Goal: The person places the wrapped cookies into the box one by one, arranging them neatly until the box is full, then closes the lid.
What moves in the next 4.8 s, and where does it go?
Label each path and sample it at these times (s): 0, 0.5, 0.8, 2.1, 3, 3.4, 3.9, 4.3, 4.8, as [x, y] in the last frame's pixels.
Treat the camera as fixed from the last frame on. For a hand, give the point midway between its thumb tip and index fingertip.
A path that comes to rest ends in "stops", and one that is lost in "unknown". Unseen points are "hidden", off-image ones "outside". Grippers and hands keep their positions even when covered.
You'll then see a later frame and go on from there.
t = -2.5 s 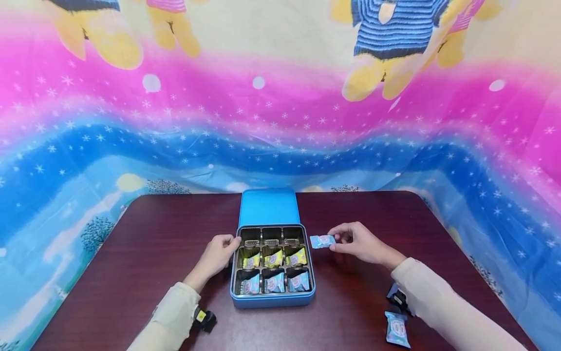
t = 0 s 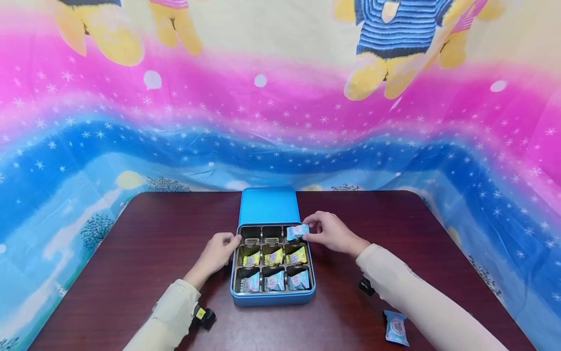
right hand: [305, 231] [304, 232] [302, 233] [305, 233] [325, 241] [335, 245] [348, 247] [359, 255] [378, 269]

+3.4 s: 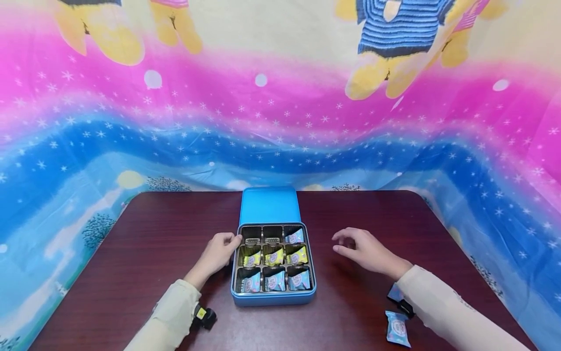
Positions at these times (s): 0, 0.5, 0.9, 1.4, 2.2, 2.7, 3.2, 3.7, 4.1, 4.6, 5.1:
blue wrapped cookie: [396, 293] [396, 293] [396, 293] [396, 293] [402, 296] [385, 278] [384, 277] [381, 277] [382, 276] [378, 272] [371, 266]
right hand: [336, 246] [349, 247] [360, 255] [379, 270] [407, 296] [387, 284] [387, 280] [389, 278] [389, 276] [387, 271] [379, 265]

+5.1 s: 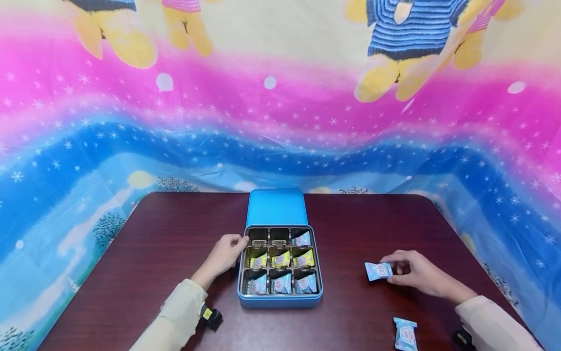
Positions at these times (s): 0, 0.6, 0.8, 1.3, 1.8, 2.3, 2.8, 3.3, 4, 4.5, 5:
blue wrapped cookie: [379, 271] [365, 266] [360, 263] [347, 251] [331, 243] [316, 237] [299, 234] [293, 235] [285, 236] stops
right hand: [387, 270] [372, 267] [367, 263] [354, 253] [338, 246] [323, 240] [306, 235] [299, 236] [290, 238] [286, 237] [297, 235]

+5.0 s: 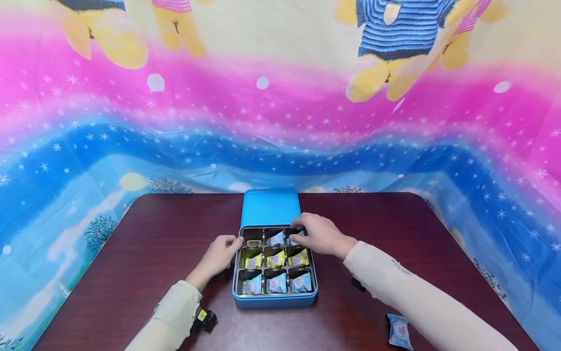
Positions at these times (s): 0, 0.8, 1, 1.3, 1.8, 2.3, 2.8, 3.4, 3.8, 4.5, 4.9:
blue wrapped cookie: [399, 331] [399, 331] [399, 331] [399, 331] [399, 331] [399, 331] [395, 323] [384, 300] [381, 300] [369, 281] [364, 273]
right hand: [292, 234] [322, 245] [327, 248] [335, 253] [354, 268] [377, 298] [386, 310] [380, 296] [385, 300] [376, 284] [369, 277]

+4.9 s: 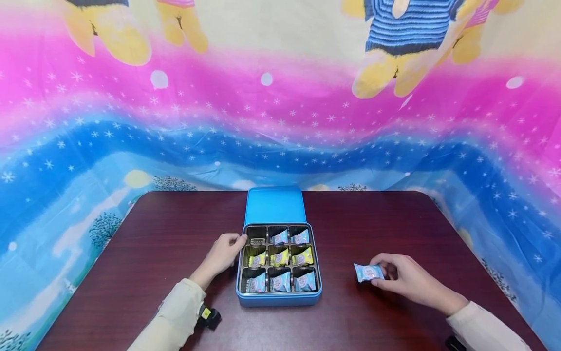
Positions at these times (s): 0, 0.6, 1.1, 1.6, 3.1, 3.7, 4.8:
blue wrapped cookie: [369, 273] [359, 264] [351, 257] [339, 249] [295, 234] [272, 229] [262, 234]
right hand: [374, 277] [364, 268] [356, 260] [343, 253] [299, 236] [277, 231] [266, 235]

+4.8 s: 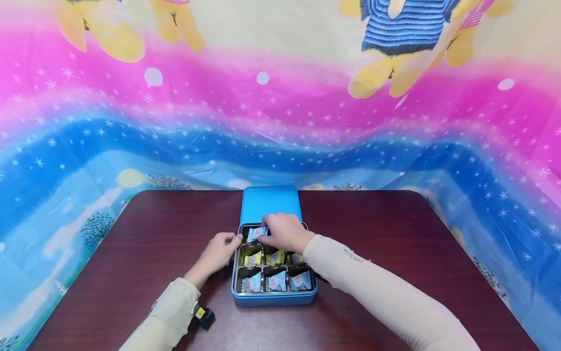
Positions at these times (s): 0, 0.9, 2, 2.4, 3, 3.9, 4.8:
left hand: [241, 244] [241, 244] [241, 244] [239, 241] [234, 225] [234, 209] [241, 217]
right hand: [262, 234] [260, 237] [278, 224] [284, 220] [291, 215] [302, 211] [307, 222]

